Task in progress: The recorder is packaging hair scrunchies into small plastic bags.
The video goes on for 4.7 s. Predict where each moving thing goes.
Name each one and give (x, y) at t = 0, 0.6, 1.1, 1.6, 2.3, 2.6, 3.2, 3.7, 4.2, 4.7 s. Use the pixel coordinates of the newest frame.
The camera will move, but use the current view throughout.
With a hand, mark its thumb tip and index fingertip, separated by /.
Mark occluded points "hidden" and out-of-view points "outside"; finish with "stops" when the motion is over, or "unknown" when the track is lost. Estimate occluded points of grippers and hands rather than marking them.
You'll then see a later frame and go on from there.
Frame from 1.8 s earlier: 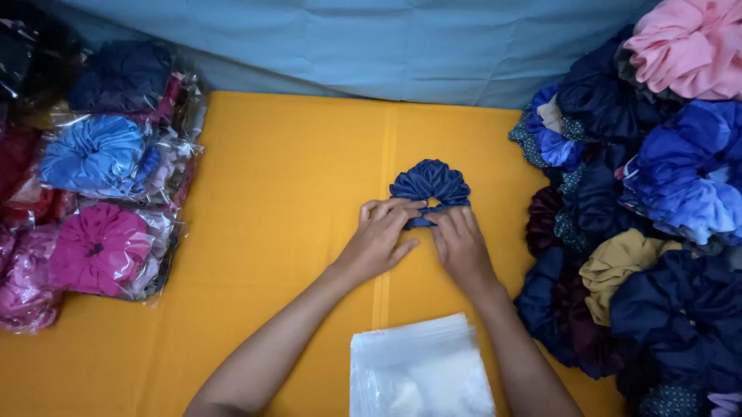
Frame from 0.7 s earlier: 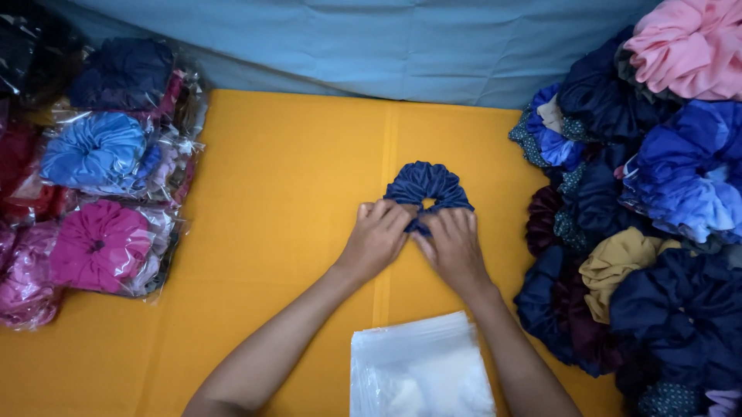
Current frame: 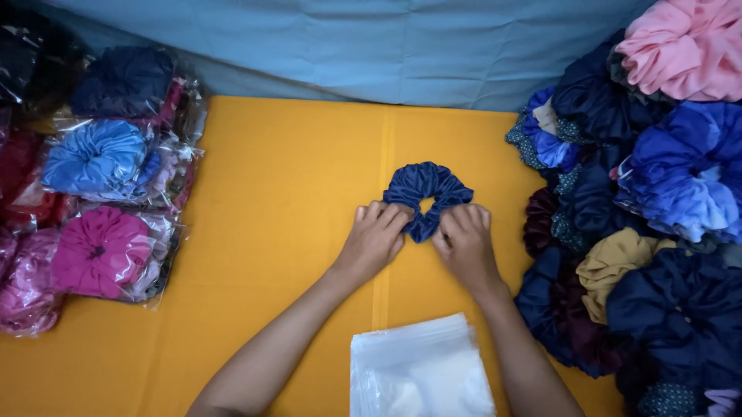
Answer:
left hand: (402, 234)/(408, 223) (417, 237)/(411, 235) (405, 235)/(412, 226) (399, 230)/(408, 232) (399, 228)/(408, 232) (394, 228)/(408, 230) (399, 230)/(409, 230) (409, 230)/(407, 230) (406, 230)/(404, 230) (403, 238)/(410, 225)
right hand: (443, 230)/(445, 233) (431, 239)/(435, 239) (435, 235)/(442, 238) (442, 244)/(431, 231) (426, 247)/(421, 225) (443, 236)/(449, 240) (414, 242)/(426, 228) (411, 246)/(415, 227) (428, 240)/(426, 229) (439, 233)/(441, 236)

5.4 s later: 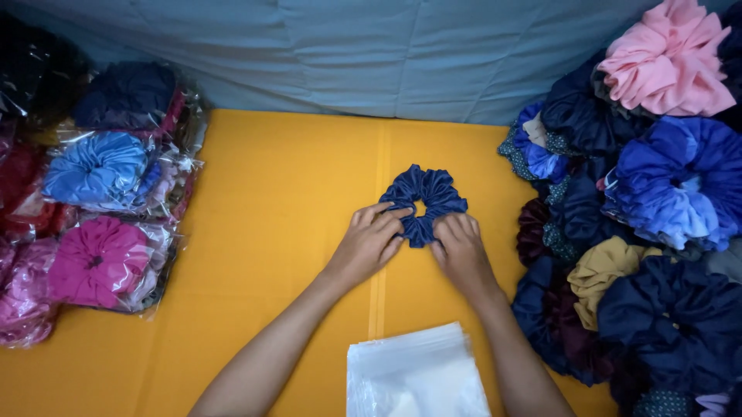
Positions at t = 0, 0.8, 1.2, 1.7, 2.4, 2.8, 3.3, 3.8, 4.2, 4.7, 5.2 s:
left hand: (401, 239)/(400, 236) (415, 253)/(406, 234) (403, 244)/(409, 231) (406, 240)/(412, 235) (403, 241)/(410, 224) (407, 252)/(407, 227) (403, 241)/(404, 228) (409, 247)/(405, 233) (406, 240)/(402, 236) (402, 243)/(408, 235) (407, 245)/(409, 226)
right hand: (434, 241)/(438, 243) (417, 244)/(412, 229) (412, 252)/(431, 241) (425, 247)/(416, 230) (400, 254)/(415, 225) (445, 236)/(430, 231) (433, 236)/(441, 238) (431, 247)/(424, 235) (434, 243)/(441, 244) (428, 249)/(437, 247) (420, 245)/(423, 236)

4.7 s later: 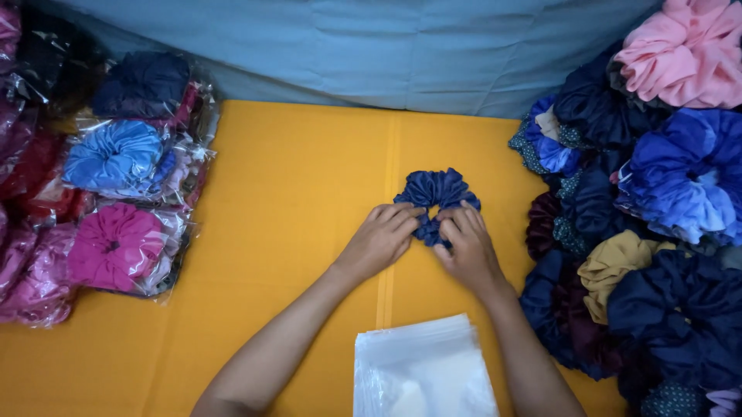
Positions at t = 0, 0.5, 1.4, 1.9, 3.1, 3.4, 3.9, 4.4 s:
small clear plastic bag: hidden hidden hidden hidden (424, 371) (424, 371) (416, 336) (406, 270)
left hand: (411, 234)/(418, 227) (416, 237)/(419, 218) (416, 244)/(416, 223) (416, 228)/(413, 224) (402, 345)/(401, 329) (401, 334)/(404, 327) (396, 295)/(401, 294) (381, 223)/(390, 211)
right hand: (438, 241)/(447, 240) (429, 237)/(432, 228) (430, 238)/(440, 236) (442, 232)/(438, 232) (454, 332)/(453, 329) (453, 323)/(457, 329) (463, 234)/(438, 240) (440, 217)/(415, 214)

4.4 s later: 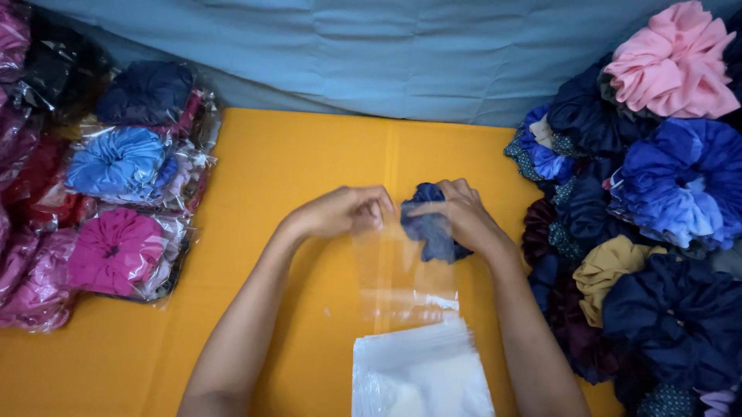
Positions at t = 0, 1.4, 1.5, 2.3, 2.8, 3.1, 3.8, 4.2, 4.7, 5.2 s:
navy satin scrunchie: (437, 221) (446, 249) (446, 249) (433, 259) (429, 250) (431, 243) (430, 234) (432, 220) (430, 215) (435, 210)
small clear plastic bag: (405, 272) (410, 200) (410, 197) (415, 192) (415, 186) (417, 185) (414, 184) (430, 176) stops
left hand: (379, 226)/(389, 214) (412, 233)/(410, 229) (412, 230)/(410, 225) (402, 233)/(433, 211) (421, 241)/(440, 213) (416, 236)/(445, 213) (404, 236)/(443, 212) (395, 213)/(390, 196) (402, 215)/(400, 208) (405, 219)/(404, 209)
right hand: (438, 221)/(413, 218) (447, 245)/(432, 225) (446, 245)/(431, 225) (431, 252)/(419, 234) (431, 239)/(432, 225) (433, 235)/(449, 216) (432, 227)/(447, 181) (440, 211)/(459, 178) (431, 206)/(437, 181) (440, 202)/(452, 174)

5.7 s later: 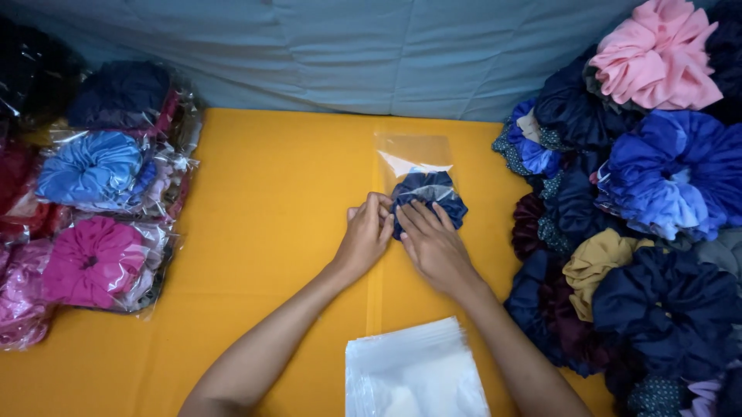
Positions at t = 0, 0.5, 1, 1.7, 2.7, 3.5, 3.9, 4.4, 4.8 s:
navy satin scrunchie: (428, 207) (423, 190) (413, 196) (412, 191) (421, 194) (416, 198) (412, 189) (410, 181) (409, 178)
small clear plastic bag: (417, 182) (409, 176) (405, 180) (404, 183) (419, 194) (415, 198) (414, 197) stops
left hand: (392, 219)/(389, 205) (390, 217)/(389, 200) (387, 217)/(395, 190) (385, 222)/(395, 193) (396, 248)/(405, 207) (421, 273)/(415, 251) (425, 275)/(415, 249) (423, 272)/(415, 245) (419, 271)/(414, 245)
right hand: (401, 237)/(394, 212) (413, 219)/(398, 190) (417, 220)/(417, 190) (402, 217)/(402, 185) (407, 222)/(413, 201) (412, 222)/(403, 190) (398, 214)/(391, 186) (395, 197)/(390, 171) (393, 197)/(387, 172)

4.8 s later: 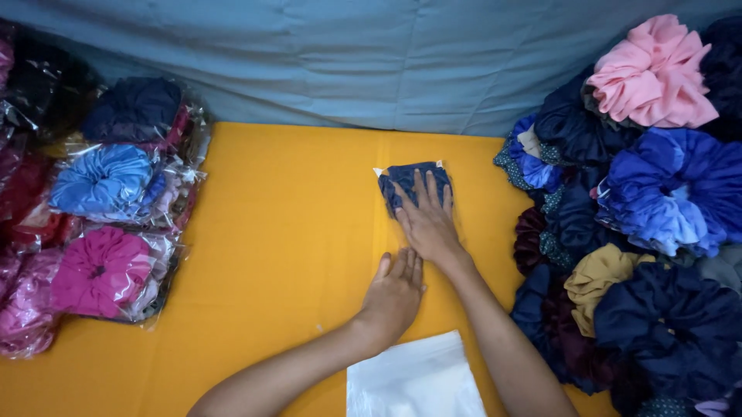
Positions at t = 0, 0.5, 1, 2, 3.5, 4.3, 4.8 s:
navy satin scrunchie: (415, 193) (417, 193) (416, 198) (430, 199) (421, 192) (421, 197) (424, 201)
left hand: (424, 286)/(420, 259) (422, 287)/(419, 255) (433, 286)/(432, 284) (432, 194)/(448, 182) (439, 218)/(459, 201) (439, 227)/(456, 206) (434, 234)/(456, 216)
right hand: (399, 212)/(394, 187) (400, 208)/(394, 180) (392, 222)/(389, 206) (410, 250)/(414, 222) (421, 257)/(411, 244) (466, 227)/(470, 222) (473, 250)/(454, 236)

